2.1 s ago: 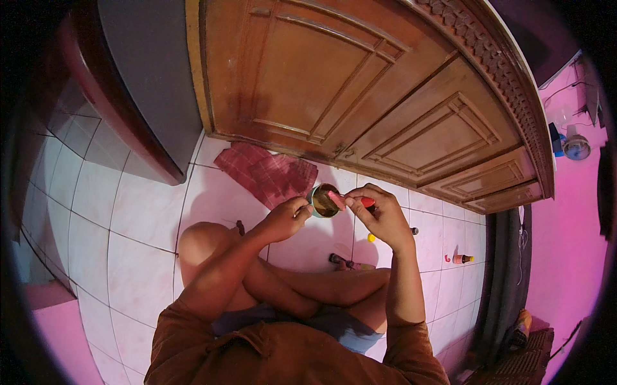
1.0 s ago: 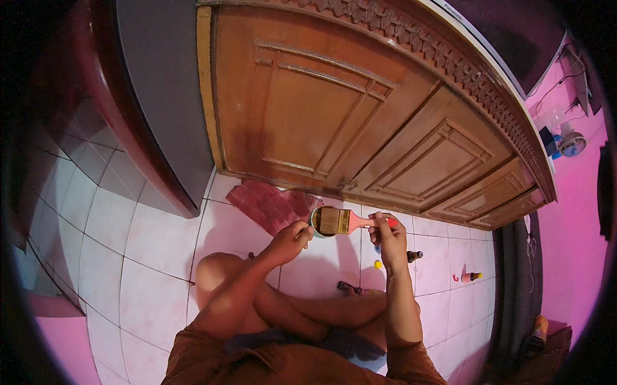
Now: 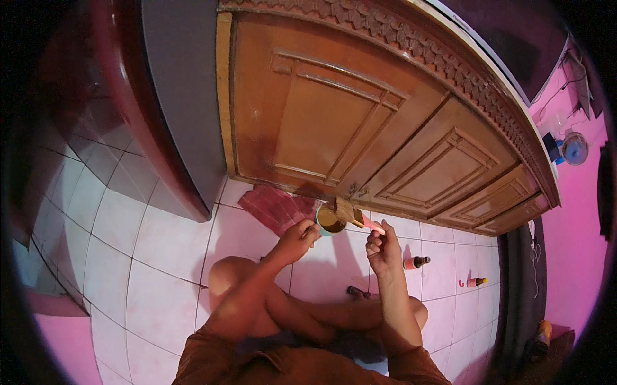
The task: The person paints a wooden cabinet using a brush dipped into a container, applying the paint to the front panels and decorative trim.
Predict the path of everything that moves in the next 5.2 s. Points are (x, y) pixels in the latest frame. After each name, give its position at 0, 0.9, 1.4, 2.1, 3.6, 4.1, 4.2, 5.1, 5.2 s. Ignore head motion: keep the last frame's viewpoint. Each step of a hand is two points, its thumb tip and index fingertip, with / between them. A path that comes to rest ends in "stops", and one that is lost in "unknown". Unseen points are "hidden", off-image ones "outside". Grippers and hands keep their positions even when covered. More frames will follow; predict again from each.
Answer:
pink-handled paintbrush: (362, 220) (318, 60) (415, 102) (337, 63) (412, 93) (419, 95) (379, 74) (421, 98) (368, 73)
small teal cup of varnish: (331, 218) (329, 217) (337, 223) (337, 226) (340, 228) (337, 229) (332, 227) (343, 231) (333, 228)
left hand: (318, 229)/(316, 234) (319, 226)/(316, 234) (323, 231)/(321, 236) (325, 232)/(324, 236) (328, 235)/(326, 238) (324, 235)/(323, 240) (323, 233)/(320, 239) (331, 237)/(329, 242) (322, 233)/(321, 239)
right hand: (386, 220)/(377, 223) (328, 77)/(331, 68) (414, 121)/(424, 109) (338, 93)/(346, 63) (425, 110)/(430, 104) (412, 112)/(421, 102) (367, 92)/(391, 68) (411, 116)/(427, 103) (354, 95)/(369, 73)

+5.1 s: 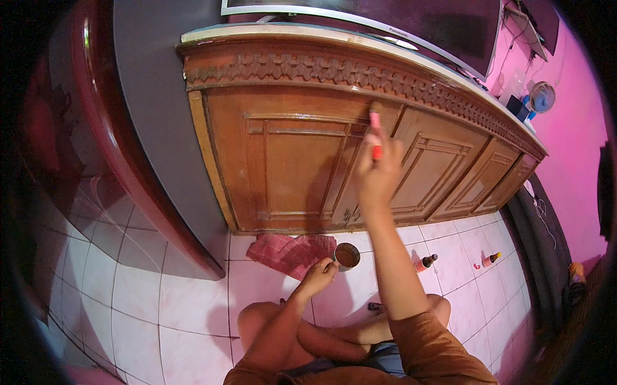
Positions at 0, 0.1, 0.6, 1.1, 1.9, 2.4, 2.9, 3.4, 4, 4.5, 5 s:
pink-handled paintbrush: (375, 122) (324, 118) (372, 175) (369, 240) (359, 254) (360, 254) (356, 252) (360, 248) (362, 243) (361, 235) (317, 140)
small teal cup of varnish: (346, 256) (336, 256) (340, 253) (339, 255) (341, 258) (344, 261) (344, 259) (343, 256) (338, 252) (327, 243) (321, 240)
left hand: (337, 264)/(337, 269) (328, 263)/(329, 269) (330, 261)/(330, 268) (329, 263)/(329, 270) (331, 266)/(329, 270) (335, 269)/(332, 272) (334, 269)/(330, 272) (333, 265)/(330, 270) (329, 261)/(329, 268) (318, 254)/(320, 262) (310, 252)/(314, 259)
right hand: (371, 141)/(382, 125) (318, 140)/(325, 117) (395, 175)/(390, 175) (385, 242)/(380, 239) (371, 250)/(371, 252) (369, 242)/(368, 248) (362, 239)/(366, 244) (368, 235)/(370, 243) (380, 228)/(375, 234) (382, 228)/(377, 233) (349, 145)/(336, 142)

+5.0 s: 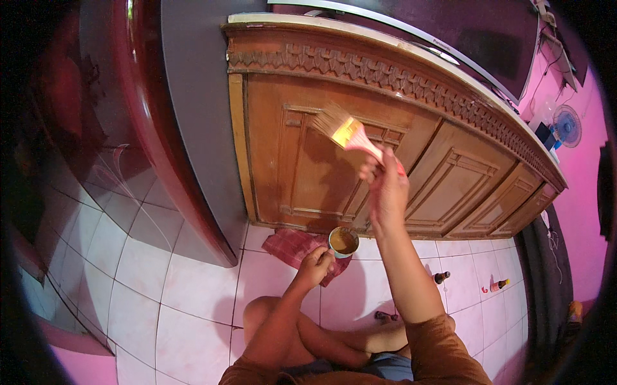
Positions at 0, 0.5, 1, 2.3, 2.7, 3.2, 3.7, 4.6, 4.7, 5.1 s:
pink-handled paintbrush: (358, 141) (400, 128) (315, 107) (343, 108) (449, 146) (441, 143) (440, 136) (449, 144) (449, 138) (448, 144)
small teal cup of varnish: (343, 242) (348, 245) hidden (350, 253) (358, 254) stops
left hand: (331, 252)/(333, 260) (337, 255)/(338, 263) (345, 259)/(345, 258) (342, 259)/(341, 268) stops
right hand: (389, 151)/(376, 146) (420, 145)/(414, 137) (308, 128)/(319, 101) (348, 131)/(351, 118) (446, 160)/(452, 152) (433, 156)/(440, 147) (432, 152)/(444, 137) (451, 153)/(451, 149) stops

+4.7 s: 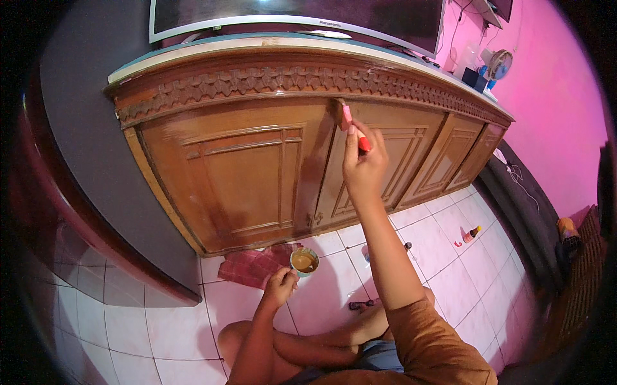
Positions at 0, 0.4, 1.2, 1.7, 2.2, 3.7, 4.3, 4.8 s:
pink-handled paintbrush: (348, 117) (348, 125) (330, 123) (207, 141) (205, 136) (215, 142) (142, 149) (214, 140)
small teal cup of varnish: (304, 262) (304, 262) (304, 262) hidden hidden hidden (322, 255) (326, 255)
left hand: (294, 271)/(297, 279) (294, 271)/(297, 279) (293, 273)/(296, 279) (295, 271)/(298, 277) (309, 272)/(308, 270) (313, 268)/(315, 263) (316, 272)/(316, 264) (317, 272)/(317, 263)
right hand: (355, 132)/(355, 128) (353, 136)/(355, 129) (328, 142)/(334, 132) (216, 166)/(214, 137) (206, 159)/(209, 143) (218, 160)/(222, 143) (147, 162)/(151, 146) (206, 164)/(215, 143)

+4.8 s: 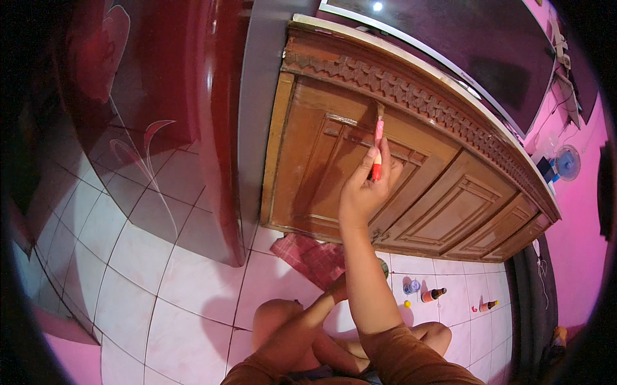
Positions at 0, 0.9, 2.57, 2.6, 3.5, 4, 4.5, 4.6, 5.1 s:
pink-handled paintbrush: (380, 132) (431, 153) (378, 150) (388, 149) (449, 156) (429, 147) (410, 136) (416, 134) (426, 146)
left hand: (368, 282)/(370, 274) (371, 277)/(367, 282) (362, 276)/(357, 283) stops
right hand: (365, 148)/(377, 135) (445, 168)/(439, 160) (384, 176)/(391, 159) (390, 173)/(397, 157) (456, 152)/(462, 157) (442, 147)/(445, 144) (420, 136)/(424, 131) (432, 135)/(431, 133) (432, 145)/(441, 147)

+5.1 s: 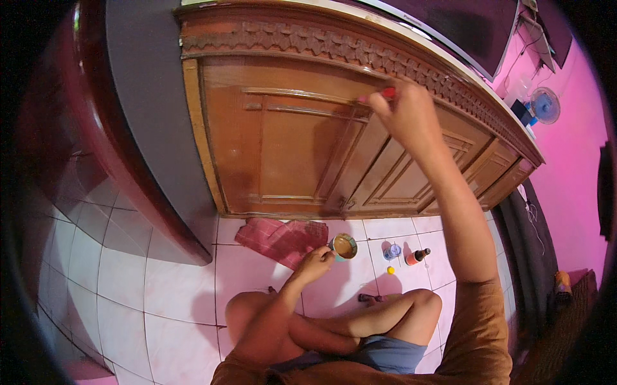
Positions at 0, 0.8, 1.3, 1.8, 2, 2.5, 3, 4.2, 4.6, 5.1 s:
pink-handled paintbrush: (367, 99) (352, 89) (269, 101) (392, 128) (401, 118) (397, 133) (378, 114) (312, 117) (286, 107) (247, 99)
left hand: (335, 253)/(331, 258) (340, 251)/(337, 256) (334, 251)/(331, 258) (338, 253)/(334, 260) (335, 254)/(332, 261) (331, 255)/(329, 261) (335, 254)/(331, 261) (340, 253)/(338, 254) (343, 252)/(343, 251) (346, 251)/(345, 255)
right hand: (374, 96)/(388, 97) (368, 82)/(372, 84) (282, 120)/(290, 110) (391, 153)/(399, 138) (396, 143)/(405, 127) (395, 153)/(401, 138) (372, 143)/(380, 126) (313, 137)/(316, 120) (286, 128)/(288, 110) (248, 121)/(253, 100)

